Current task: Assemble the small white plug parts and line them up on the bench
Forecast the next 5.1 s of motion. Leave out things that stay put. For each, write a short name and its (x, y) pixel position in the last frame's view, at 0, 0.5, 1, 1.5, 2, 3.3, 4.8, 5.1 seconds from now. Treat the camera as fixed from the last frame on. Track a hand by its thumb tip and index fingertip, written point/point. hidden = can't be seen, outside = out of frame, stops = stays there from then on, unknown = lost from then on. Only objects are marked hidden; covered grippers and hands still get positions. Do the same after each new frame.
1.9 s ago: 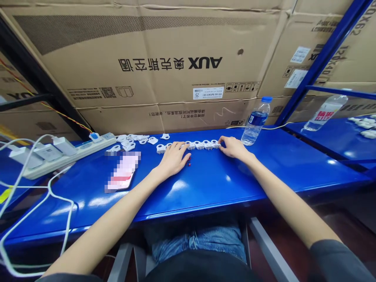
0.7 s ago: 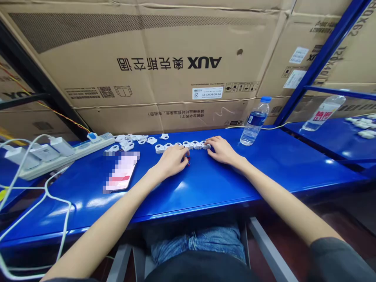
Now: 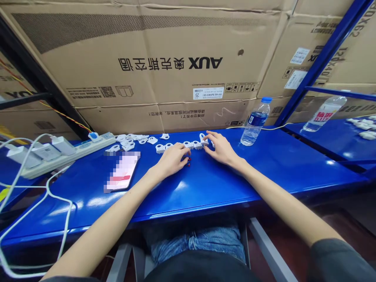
white plug part with ring hole: (203, 139) (201, 140) (200, 141) (196, 145) (195, 145) (195, 144) (203, 136) (207, 141)
left hand: (187, 156)/(190, 157) (185, 166)/(191, 167) (190, 155)/(192, 157) (192, 146)/(191, 145) (194, 147)/(192, 147) (193, 145)/(191, 146) (192, 160)/(193, 161) (201, 176)/(201, 171)
right hand: (205, 146)/(203, 141) (202, 148)/(201, 142) (202, 149)/(200, 141) (197, 153)/(193, 144) (197, 153)/(194, 143) (198, 152)/(194, 143) (203, 145)/(204, 133) (208, 147)/(206, 137)

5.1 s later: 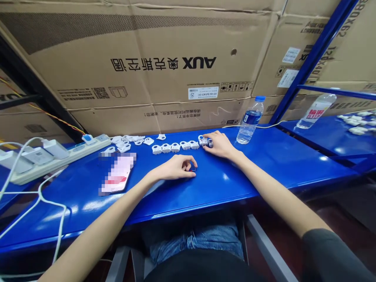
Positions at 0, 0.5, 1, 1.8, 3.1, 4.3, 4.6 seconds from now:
left hand: (197, 176)/(197, 170) (196, 165)/(200, 164) (194, 167)/(197, 169) (193, 169)/(196, 170) (194, 167)/(195, 168) (187, 148)/(187, 148) (185, 146)/(185, 147)
right hand: (204, 146)/(202, 136) (204, 148)/(202, 140) (198, 151)/(196, 140) (196, 151)/(194, 147) stops

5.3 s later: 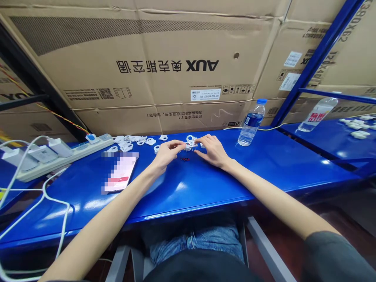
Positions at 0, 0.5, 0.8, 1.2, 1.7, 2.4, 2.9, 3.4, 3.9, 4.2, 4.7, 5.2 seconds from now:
white plug part with ring hole: (191, 141) (188, 142) (188, 142) (189, 141) (196, 136) (196, 133) (197, 134) (198, 133) (197, 135) (196, 141) (195, 145) (194, 144)
left hand: (188, 145)/(187, 146) (187, 143)/(185, 143) (186, 144)/(185, 145) (185, 144)/(183, 145) (187, 154)/(188, 148) (189, 154)/(190, 153) (187, 153)/(189, 151) (185, 152)/(188, 150) (185, 152)/(187, 148) (185, 153)/(186, 151) (185, 153)/(185, 153) (183, 154)/(184, 154)
right hand: (195, 150)/(194, 145) (192, 152)/(192, 149) (191, 153)/(192, 149) (192, 152)/(193, 147) (198, 144)/(198, 139) (200, 143)/(196, 131) (199, 143)/(196, 133) (200, 142)/(196, 132) (200, 143)/(195, 135) (198, 146)/(195, 140) (197, 150)/(197, 146) (197, 150)/(194, 147)

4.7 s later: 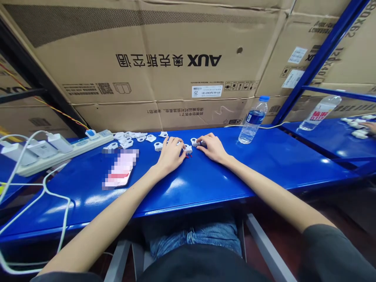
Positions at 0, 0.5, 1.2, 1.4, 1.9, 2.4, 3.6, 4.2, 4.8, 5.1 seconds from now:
white plug part with ring hole: (188, 149) (188, 149) (186, 147) (186, 145) (189, 140) (194, 134) (192, 137) stops
left hand: (185, 150)/(185, 150) (183, 150)/(184, 151) (181, 155)/(182, 153) (182, 155)/(183, 154) (181, 151)/(183, 151) (189, 152)/(188, 153) (183, 144)/(185, 145) (185, 142)/(187, 143) (181, 140)/(186, 138) (176, 146)/(177, 144)
right hand: (197, 147)/(197, 144) (197, 147)/(194, 144) (190, 151)/(189, 149) (191, 148)/(189, 147) (194, 144)/(192, 143) (200, 139)/(197, 137) (197, 141)/(196, 140) (193, 146)/(192, 145) (194, 145)/(192, 143) (195, 142)/(194, 141)

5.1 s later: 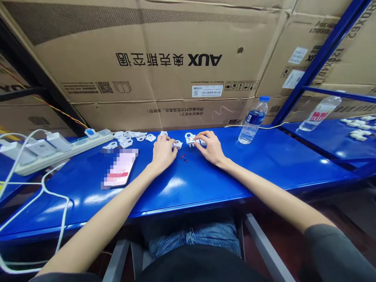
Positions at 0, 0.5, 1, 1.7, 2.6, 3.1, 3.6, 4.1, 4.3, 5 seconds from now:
white plug part with ring hole: (177, 144) (177, 144) (177, 144) (177, 144) (177, 137) (177, 136) (177, 136) stops
left hand: (175, 146)/(177, 144) (176, 146)/(174, 146) (175, 147)/(174, 146) (177, 158)/(181, 158) (170, 133)/(170, 135) (172, 134)/(173, 134) (172, 134)/(173, 136) (172, 134)/(171, 133) (170, 135)/(172, 135) (170, 140)/(171, 137)
right hand: (195, 142)/(193, 141) (189, 143)/(188, 143) (188, 145)/(189, 144) (184, 148)/(182, 144) (181, 141)/(180, 140) (182, 140)/(180, 138) (181, 141)/(179, 139) (179, 142)/(178, 140) stops

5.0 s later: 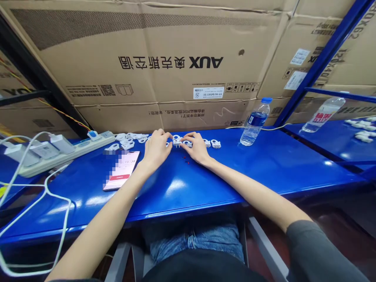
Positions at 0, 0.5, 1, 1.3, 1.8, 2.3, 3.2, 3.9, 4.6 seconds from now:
white plug part with ring hole: (168, 145) (168, 145) (166, 146) (166, 141) (174, 133) (181, 135) (185, 132) (183, 134) (183, 135)
left hand: (171, 142)/(172, 139) (162, 148)/(164, 148) (163, 147)/(163, 147) (164, 143)/(163, 142) (172, 137)/(172, 136) (180, 140)/(179, 138) (188, 158)/(187, 159) (187, 159)/(187, 160) (177, 141)/(179, 142)
right hand: (180, 143)/(180, 141) (179, 147)/(179, 146) (179, 147)/(179, 146) (179, 147)/(179, 145) (183, 143)/(180, 135) (185, 142)/(185, 139) (191, 139)/(189, 137) stops

